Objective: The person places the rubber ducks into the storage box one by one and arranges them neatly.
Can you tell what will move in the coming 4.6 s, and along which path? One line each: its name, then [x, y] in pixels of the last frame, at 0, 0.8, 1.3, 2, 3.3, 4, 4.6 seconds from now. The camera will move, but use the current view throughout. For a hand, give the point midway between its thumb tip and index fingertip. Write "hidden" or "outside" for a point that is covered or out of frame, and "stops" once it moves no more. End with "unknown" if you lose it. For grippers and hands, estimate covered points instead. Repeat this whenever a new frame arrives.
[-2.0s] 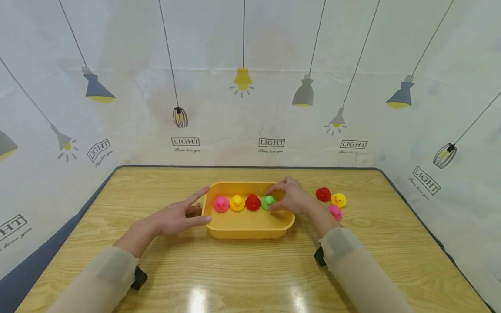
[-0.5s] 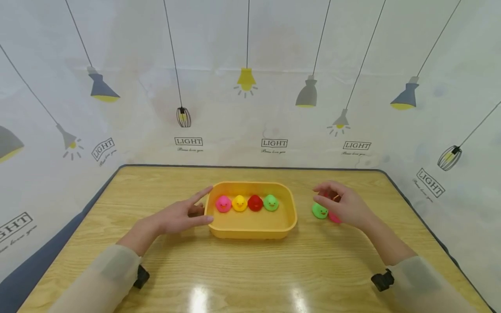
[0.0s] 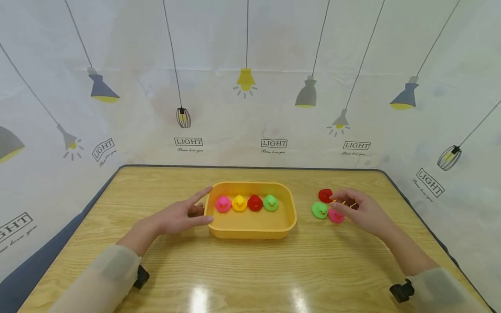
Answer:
pink rubber duck: [336, 215] [336, 215] [336, 215] [336, 214] [303, 206] [262, 210] [229, 213]
right hand: [328, 201] [346, 208] [334, 209] [333, 211] [303, 203] [264, 208] [232, 209]

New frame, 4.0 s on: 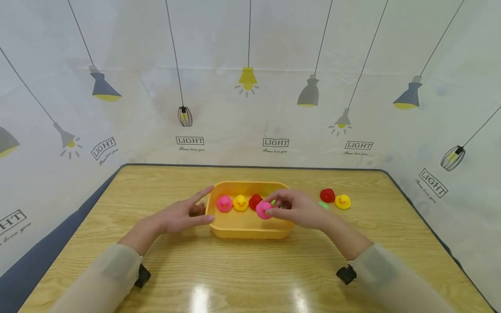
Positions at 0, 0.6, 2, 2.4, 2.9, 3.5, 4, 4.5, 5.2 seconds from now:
pink rubber duck: [264, 210] [231, 212] [225, 220] stops
right hand: [266, 208] [233, 209] [228, 217] [228, 217] [228, 217] [228, 214] [240, 199] [294, 196] [339, 191]

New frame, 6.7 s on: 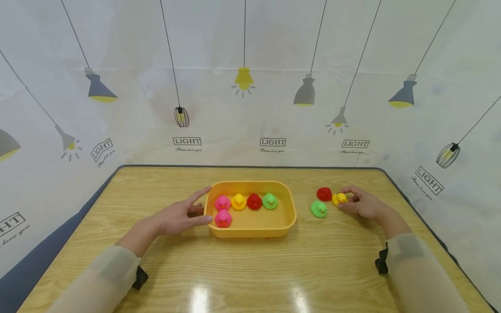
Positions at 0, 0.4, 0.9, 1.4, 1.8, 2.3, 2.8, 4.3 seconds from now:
yellow rubber duck: [340, 199] [340, 198] [340, 198] [338, 188] [310, 188] [271, 193] [247, 207] [241, 220]
right hand: [334, 197] [335, 197] [337, 196] [335, 187] [309, 188] [273, 194] [250, 206] [245, 215]

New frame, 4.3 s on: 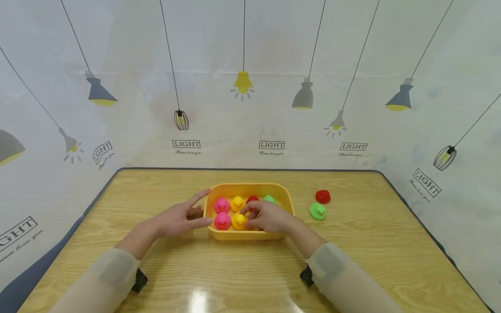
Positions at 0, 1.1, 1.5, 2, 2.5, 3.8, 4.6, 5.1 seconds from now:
green rubber duck: [317, 211] [317, 211] [317, 211] [317, 211] [317, 211] [317, 211] [315, 205] [297, 198]
right hand: [244, 218] [243, 218] [243, 214] [257, 201] [307, 202] [316, 208] [314, 202] [299, 198]

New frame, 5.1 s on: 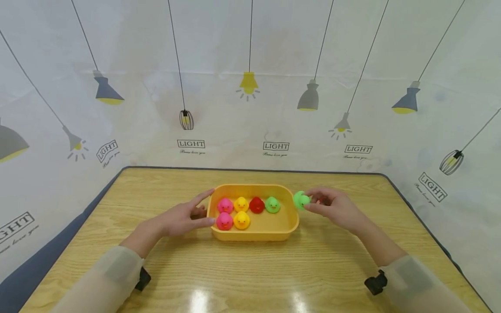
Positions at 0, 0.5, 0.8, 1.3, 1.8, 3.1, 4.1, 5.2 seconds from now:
green rubber duck: [301, 200] [285, 201] [276, 203] [267, 209] [262, 216] [258, 221] stops
right hand: [303, 200] [286, 201] [278, 202] [269, 207] [263, 212] [261, 218] [260, 217] [285, 205]

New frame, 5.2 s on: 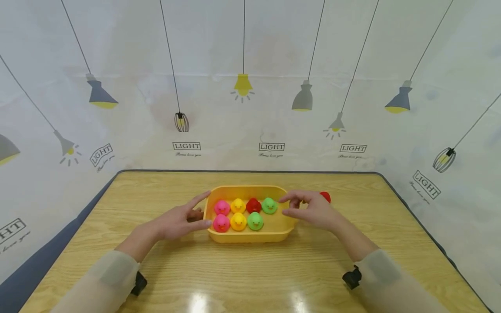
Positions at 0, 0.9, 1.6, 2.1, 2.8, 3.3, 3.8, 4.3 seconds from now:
red rubber duck: [325, 197] [325, 197] [325, 197] [325, 197] [323, 198] [324, 196] [319, 193] [300, 200]
right hand: [281, 205] [327, 211] [331, 200] [324, 192] [320, 194] [322, 192] [319, 191] [301, 199]

